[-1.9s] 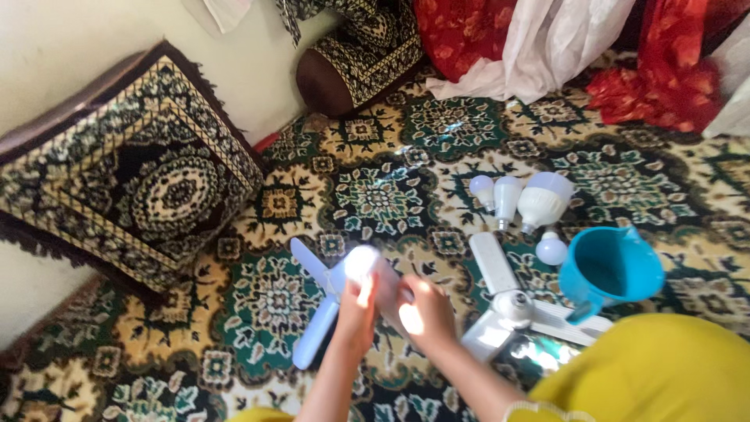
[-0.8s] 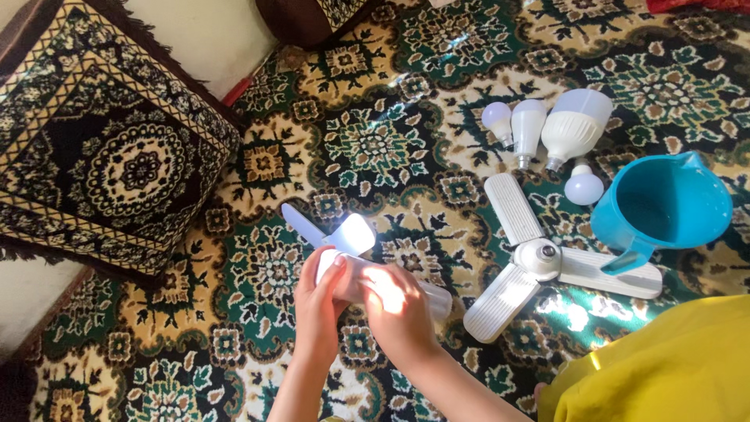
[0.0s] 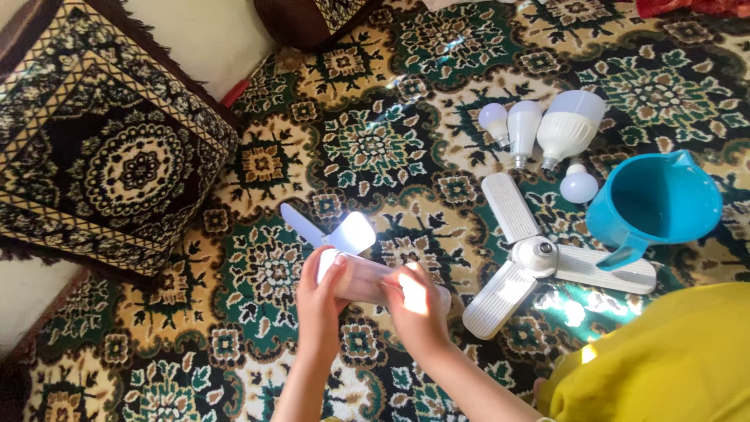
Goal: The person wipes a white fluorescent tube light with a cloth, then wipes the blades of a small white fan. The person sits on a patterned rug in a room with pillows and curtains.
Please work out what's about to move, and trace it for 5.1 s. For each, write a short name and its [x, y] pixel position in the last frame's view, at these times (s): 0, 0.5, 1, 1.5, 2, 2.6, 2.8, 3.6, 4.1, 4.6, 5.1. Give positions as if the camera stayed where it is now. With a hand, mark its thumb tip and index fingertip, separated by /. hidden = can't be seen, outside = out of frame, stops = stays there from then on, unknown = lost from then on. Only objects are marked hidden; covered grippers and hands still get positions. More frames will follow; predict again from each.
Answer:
small white patterned cloth: hidden hidden hidden hidden hidden hidden hidden [359, 305] [411, 294] [422, 308] [418, 305]
left hand: [339, 259]/[333, 246] [338, 260]/[334, 246] [341, 258]/[337, 244] [341, 257]/[339, 244] [325, 261]/[327, 251] [319, 260]/[321, 253] [313, 256]/[320, 248] [321, 250]/[321, 240] [317, 249]/[319, 241] [320, 247]/[324, 238] [321, 244]/[326, 236]
right hand: [388, 281]/[387, 284] [378, 279]/[378, 279] [372, 282]/[367, 279] [370, 281]/[372, 283] [373, 283]/[374, 279] [400, 282]/[383, 278] [336, 290]/[334, 260] [365, 293]/[358, 288] [411, 296]/[405, 286] [436, 296]/[433, 287] [422, 299]/[418, 287]

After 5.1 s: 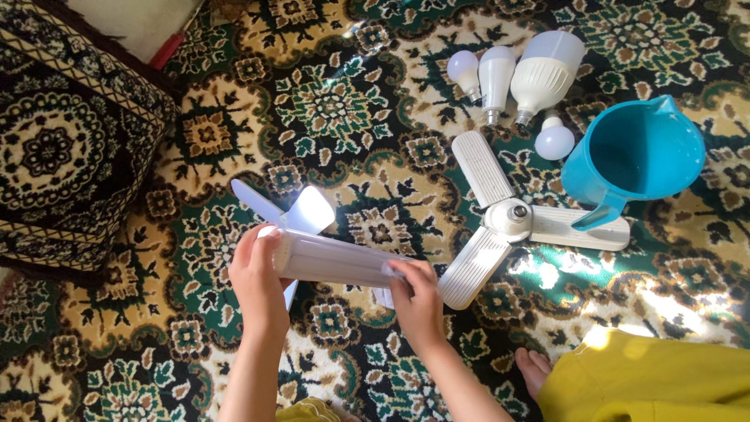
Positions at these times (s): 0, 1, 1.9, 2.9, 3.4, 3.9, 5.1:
white tube light: [343, 263] [344, 262] [342, 256] [353, 276] [355, 281] [342, 282] [303, 266]
small white patterned cloth: [389, 285] [382, 266] [387, 267] [414, 305] [413, 312] [433, 299] [434, 242]
left hand: [268, 237]/[276, 225] [273, 234]/[277, 221] [272, 228]/[276, 219] [275, 247]/[279, 234] [280, 249]/[287, 238] [256, 252]/[266, 251] [161, 289]/[172, 277]
right hand: [393, 279]/[389, 266] [375, 264]/[371, 262] [376, 280]/[365, 264] [421, 299]/[412, 282] [424, 293]/[423, 288] [457, 275]/[451, 259] [473, 202]/[457, 183]

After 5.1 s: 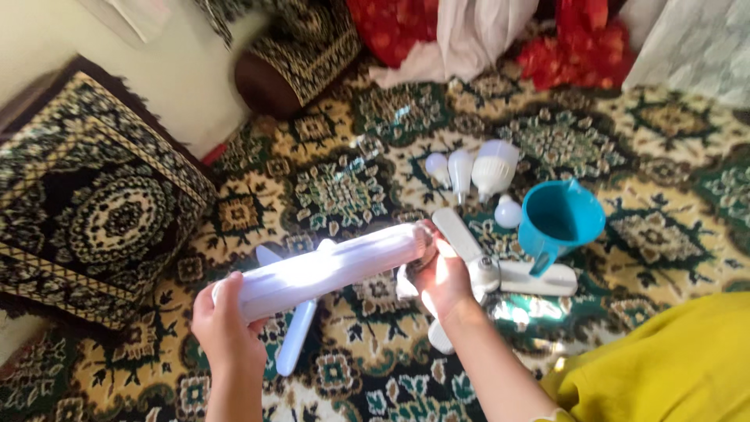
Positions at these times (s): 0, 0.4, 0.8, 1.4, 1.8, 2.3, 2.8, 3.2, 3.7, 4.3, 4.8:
white tube light: [322, 271] [313, 267] [330, 310] [339, 302] [345, 294] [347, 296] [346, 294] [346, 296] [344, 292] stops
small white patterned cloth: [414, 270] [428, 231] [387, 250] [358, 285] [313, 292] hidden hidden hidden hidden [385, 275] hidden
left hand: [232, 273]/[231, 275] [277, 330]/[231, 311] [319, 332]/[287, 317] [315, 331]/[295, 310] [319, 324]/[296, 306] [319, 329]/[298, 308] [320, 327]/[298, 302] [317, 317]/[297, 305] [318, 326]/[293, 305] [321, 324]/[298, 288] [315, 312]/[282, 261]
right hand: [440, 239]/[428, 226] [444, 189]/[431, 179] [415, 221]/[405, 219] [349, 285]/[350, 283] [314, 299]/[307, 283] [351, 275]/[348, 277] [386, 263]/[384, 263] [310, 293]/[310, 288] [393, 267]/[393, 263] [387, 276]/[383, 277] [322, 288]/[321, 287]

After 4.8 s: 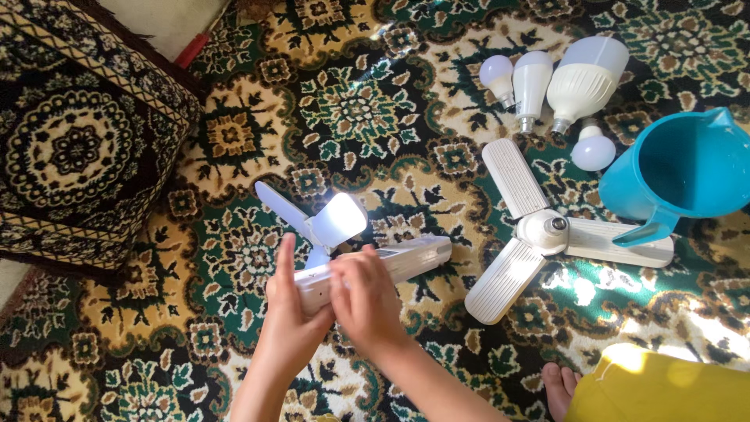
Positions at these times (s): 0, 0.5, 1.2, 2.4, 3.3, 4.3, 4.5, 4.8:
small white patterned cloth: hidden hidden [425, 268] hidden hidden hidden hidden [398, 290]
left hand: [332, 303]/[284, 233] [331, 324]/[300, 233] [324, 325]/[311, 244] [329, 307]/[303, 250] [336, 309]/[323, 256] [327, 304]/[316, 264] [320, 307]/[313, 266] [321, 308]/[311, 265]
right hand: [339, 274]/[339, 269] [408, 245]/[406, 223] [429, 250]/[439, 246] [380, 249]/[384, 258] [443, 251]/[439, 256] [409, 264]/[408, 268] [345, 305]/[347, 299] [404, 273]/[409, 274]

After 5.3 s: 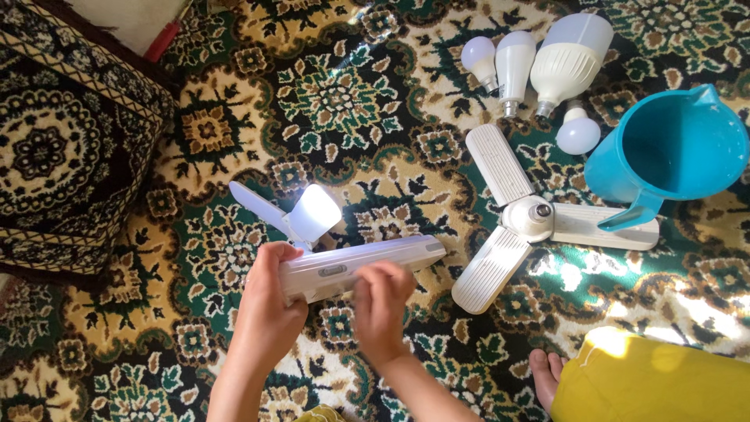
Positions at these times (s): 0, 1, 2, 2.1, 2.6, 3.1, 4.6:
white tube light: [362, 267] [364, 257] [368, 259] [368, 259] [366, 266] [397, 281] [388, 232]
small white patterned cloth: [402, 273] [434, 257] [360, 262] [351, 263] [419, 255] [479, 248] [451, 247]
left hand: [305, 304]/[296, 250] [297, 289]/[298, 245] [311, 284]/[310, 244] [303, 287]/[307, 248] [310, 290]/[309, 257] [333, 327]/[322, 282] [348, 314]/[300, 270]
right hand: [361, 282]/[361, 277] [455, 236]/[448, 233] [369, 262]/[369, 271] [355, 272]/[352, 278] [442, 245]/[436, 247] [501, 210]/[493, 201] [368, 283]/[408, 192]

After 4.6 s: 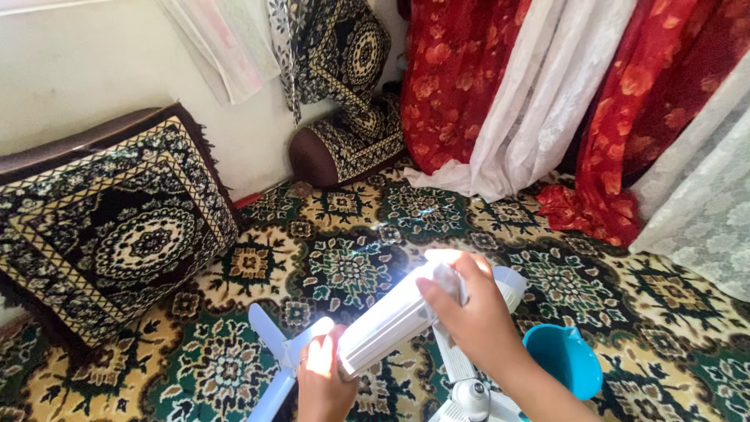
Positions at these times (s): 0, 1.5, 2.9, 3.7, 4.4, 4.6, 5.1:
white tube light: [396, 319] [408, 310] [392, 304] [396, 306] [408, 305] [409, 307] [392, 300]
small white patterned cloth: [445, 281] [456, 268] [451, 269] [462, 252] [458, 248] [454, 256] [407, 306]
left hand: [354, 369]/[344, 325] [381, 361]/[353, 321] [363, 358]/[341, 306] [362, 358]/[348, 304] [403, 387]/[373, 312] [406, 390]/[379, 315] [391, 385]/[364, 316]
right hand: [426, 281]/[435, 269] [466, 234]/[433, 234] [433, 274]/[444, 246] [451, 247]/[458, 242] [449, 242]/[447, 240] [438, 266]/[437, 254] [397, 295]/[394, 316]

